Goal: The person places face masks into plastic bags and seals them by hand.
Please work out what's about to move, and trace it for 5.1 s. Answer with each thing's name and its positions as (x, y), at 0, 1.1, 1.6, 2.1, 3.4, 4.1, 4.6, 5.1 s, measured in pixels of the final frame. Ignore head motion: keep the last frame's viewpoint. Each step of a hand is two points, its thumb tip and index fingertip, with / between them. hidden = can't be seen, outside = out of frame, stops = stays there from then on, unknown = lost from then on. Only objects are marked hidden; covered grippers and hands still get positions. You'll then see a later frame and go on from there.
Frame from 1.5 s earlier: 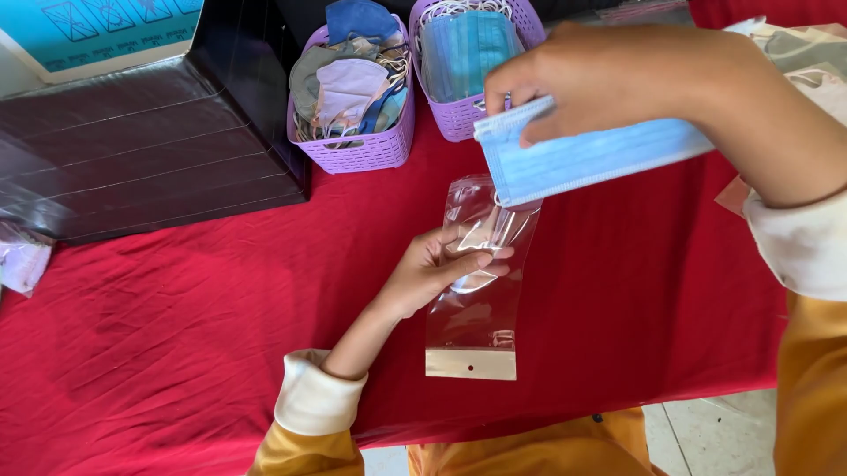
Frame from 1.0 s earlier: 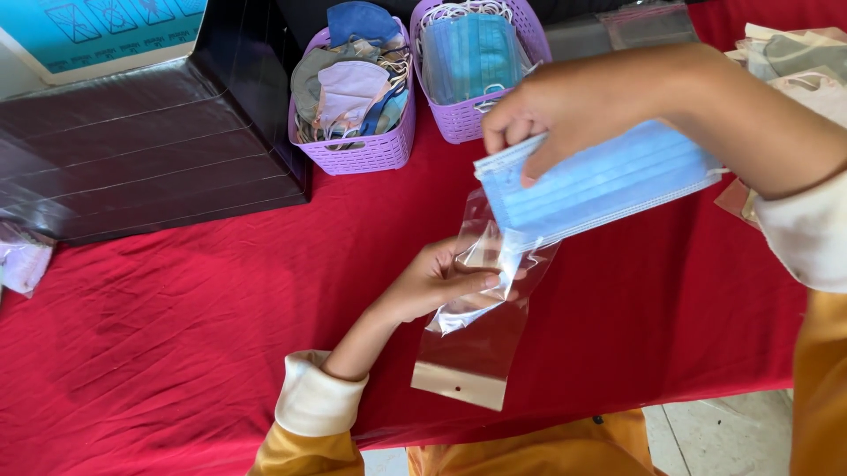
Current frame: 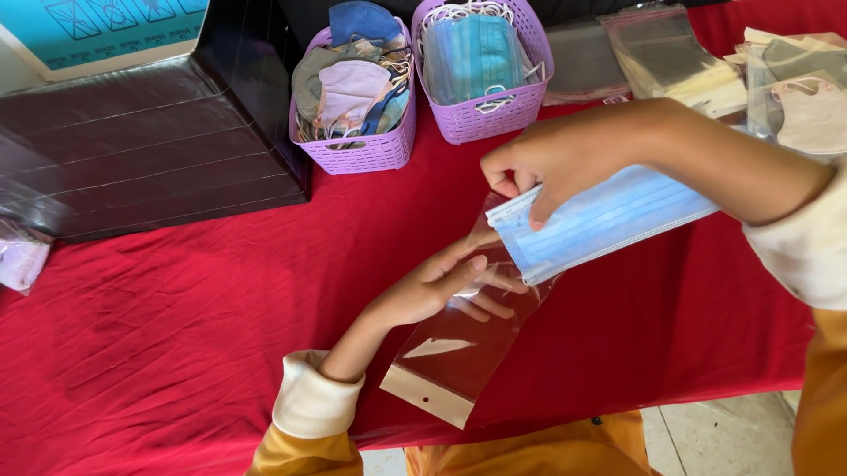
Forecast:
light blue surgical mask: (602, 218) (593, 191) (541, 230) (509, 191) (482, 250) (484, 252) (470, 265) (467, 275)
clear plastic bag with white header: (466, 317) (466, 323) (472, 316) (473, 293) (466, 280) stops
left hand: (481, 263)/(513, 235) (481, 276)/(500, 273) (474, 266)/(478, 285) (467, 243)/(481, 250) (463, 243)/(482, 216) (469, 257)/(482, 214) (457, 238)/(471, 200) (456, 238)/(473, 201)
right hand: (535, 229)/(527, 191) (505, 235)/(471, 234) (516, 222)/(481, 218) (485, 113)/(473, 47) (512, 234)/(503, 219) (514, 245)/(496, 237) (485, 231)/(466, 217) (479, 263)/(478, 251)

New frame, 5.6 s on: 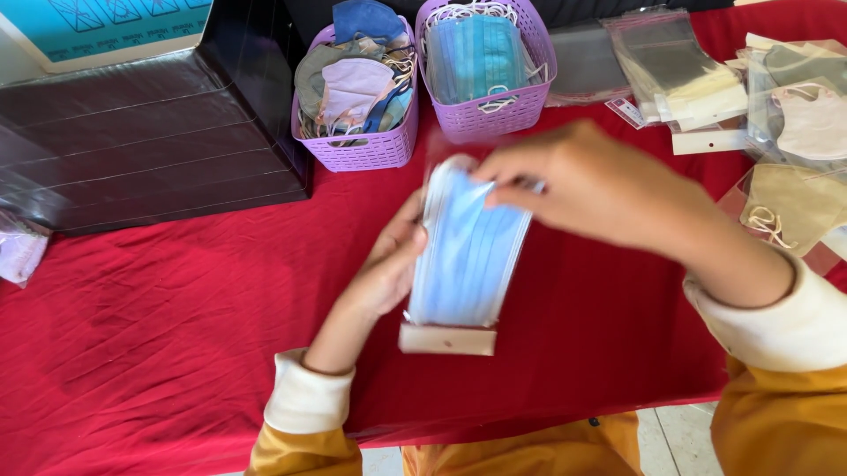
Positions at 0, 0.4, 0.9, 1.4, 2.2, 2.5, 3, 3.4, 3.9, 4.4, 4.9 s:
light blue surgical mask: (470, 247) (477, 237) (460, 223) (492, 246) outside (846, 152) stops
clear plastic bag with white header: (467, 258) (469, 244) (455, 226) (485, 248) outside (846, 149) stops
teal surgical mask: (482, 56) (482, 56) (482, 56) (482, 56) (482, 56) (482, 56) (482, 56) (482, 56) (513, 41) (602, 183) (479, 286)
left hand: (422, 234)/(443, 184) (428, 247)/(428, 226) (470, 246)/(447, 206) (417, 201)/(421, 176) (421, 210)/(422, 191) (417, 203)/(417, 183) (434, 107)/(443, 99) (471, 76)/(456, 75) (463, 74)/(451, 69) (475, 150)/(479, 128) (433, 239)/(432, 229)
right hand: (492, 206)/(471, 189) (514, 194)/(521, 189) (466, 243)/(455, 201) (515, 229)/(507, 210) (775, 119)/(845, 81) (560, 184)/(557, 154) (562, 179)/(559, 157) (560, 180)/(557, 159) (558, 182)/(555, 160) (567, 180)/(565, 164) (660, 116)/(667, 108)

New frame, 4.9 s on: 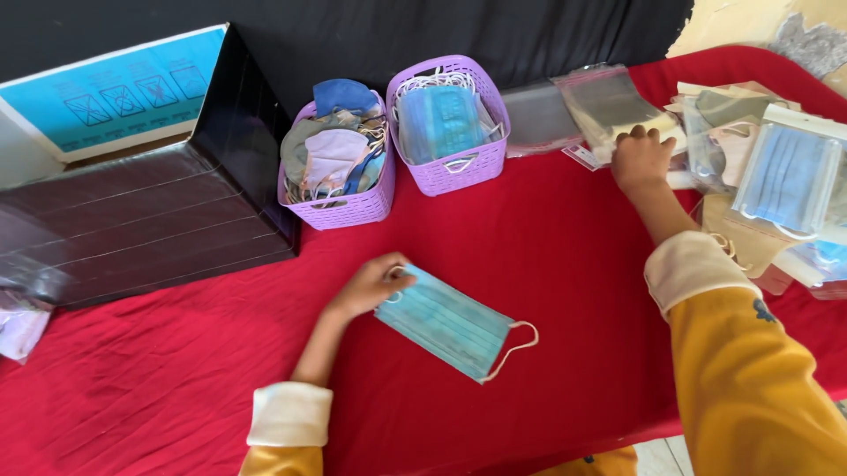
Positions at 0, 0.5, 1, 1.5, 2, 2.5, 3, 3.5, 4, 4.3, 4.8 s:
teal surgical mask: (445, 321) (415, 338) (415, 338) (415, 338) (415, 338) (415, 338) (415, 338) (440, 332) (455, 315) (442, 298) (444, 295)
clear plastic bag with white header: (672, 175) (572, 172) (457, 246) (431, 259) (413, 263) (373, 238) (422, 280) (383, 282) (412, 336) (405, 325) (415, 306)
left hand: (415, 281)/(414, 272) (438, 275)/(439, 257) (416, 271)/(422, 234) (377, 243)/(392, 231) (373, 245)/(380, 231) (377, 246)/(372, 241) (374, 248)/(378, 216) (377, 251)/(393, 253) (424, 301)/(430, 288) (418, 280)/(422, 275) (407, 270)/(415, 265)
right hand: (617, 151)/(622, 144) (558, 158)/(547, 159) (476, 204)/(469, 211) (457, 251)/(440, 237) (438, 279)/(439, 268) (392, 312)/(381, 263) (432, 249)/(422, 199) (433, 304)/(432, 273) (445, 286)/(441, 250) (434, 279)/(433, 211) (433, 277)/(433, 256)

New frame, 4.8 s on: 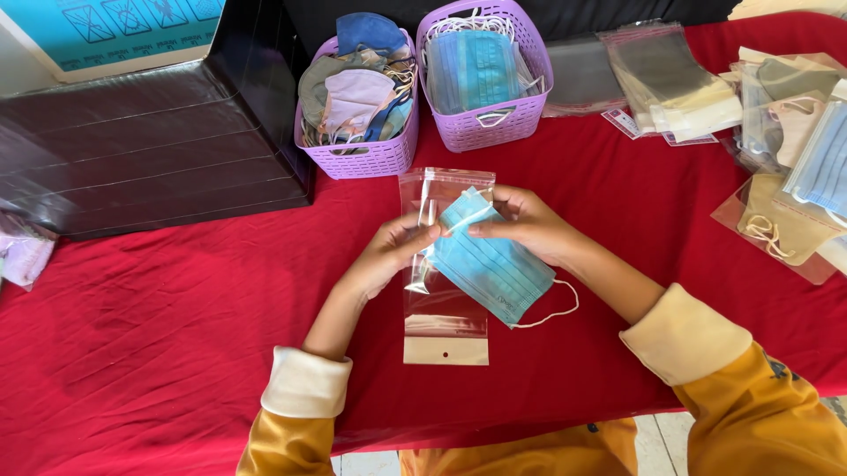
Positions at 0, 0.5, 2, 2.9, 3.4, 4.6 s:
teal surgical mask: (490, 258) (528, 205) (564, 228) (556, 227) (544, 229) (506, 202)
clear plastic bag with white header: (446, 267) (460, 247) (457, 328) (460, 333) (457, 338) (454, 301)
left hand: (439, 229)/(445, 225) (437, 214)/(454, 215) (479, 292)/(491, 290) (487, 279)/(505, 257) (483, 275)/(505, 270) (470, 250)/(465, 265)
right hand: (467, 238)/(468, 217) (515, 167)/(523, 144) (521, 239)/(521, 234) (495, 241)/(490, 224) (496, 262)/(456, 230) (515, 159)/(516, 155)

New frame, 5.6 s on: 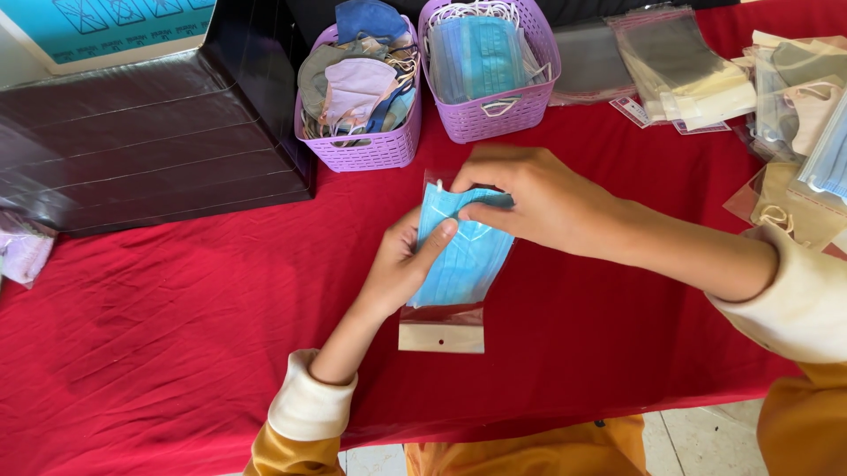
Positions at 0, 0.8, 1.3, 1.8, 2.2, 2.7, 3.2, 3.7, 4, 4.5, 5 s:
teal surgical mask: (463, 246) (462, 248) (506, 272) (506, 272) (552, 265) (812, 66) (804, 83) stops
clear plastic bag with white header: (453, 267) (459, 251) (501, 278) (501, 278) (545, 271) (815, 58) (803, 80) stops
teal surgical mask: (483, 57) (483, 57) (483, 57) (483, 57) (483, 57) (483, 57) (483, 57) (483, 57) (480, 57) outside (546, 272)
left hand: (453, 221)/(454, 239) (429, 219)/(439, 186) (459, 232)/(448, 198) (503, 273)/(477, 224) (498, 269)/(480, 204) (473, 245)/(454, 200) (469, 218)/(461, 185) (473, 78)/(454, 68) (463, 93)/(438, 83) (487, 5)/(477, 6) (495, 242)/(495, 227)
right hand: (467, 214)/(459, 204) (478, 196)/(468, 192) (501, 218)/(485, 185) (489, 252)/(475, 214) (558, 230)/(544, 221) (830, 72)/outside (574, 153)/(573, 141) (566, 159)/(564, 146) (555, 163)/(550, 154) (641, 133)/(644, 102) (685, 125)/(688, 131)

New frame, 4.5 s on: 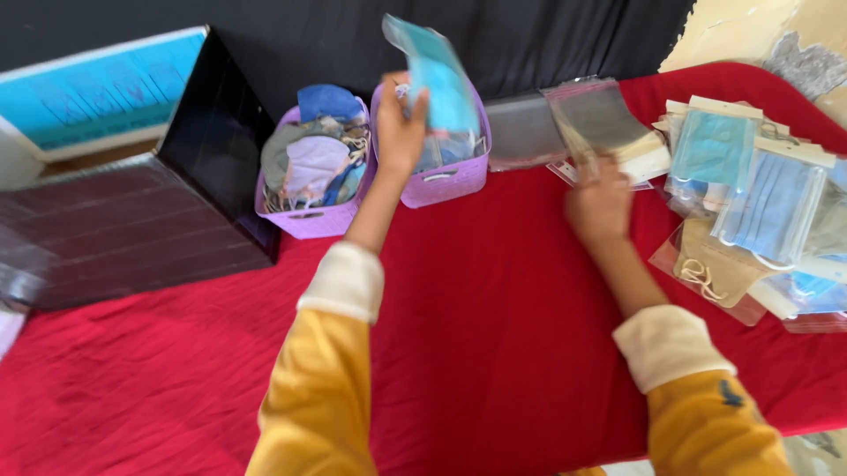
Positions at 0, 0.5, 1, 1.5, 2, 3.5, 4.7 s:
teal surgical mask: (437, 79) (485, 334) (477, 327) stops
clear plastic bag with white header: hidden hidden (543, 195) (414, 294) (431, 294) (391, 268) (427, 339)
left hand: (423, 89)/(415, 89) (450, 298)/(451, 283) (416, 268)/(436, 273) (400, 260)/(417, 254) (402, 250)/(415, 240) (376, 246)/(387, 237) (432, 298)/(435, 304)
right hand: (584, 186)/(582, 159) (626, 175)/(630, 180) (521, 222)/(517, 212) (423, 382)/(430, 357) (440, 296)/(438, 286) (462, 269)/(465, 268) (456, 312)/(452, 293)

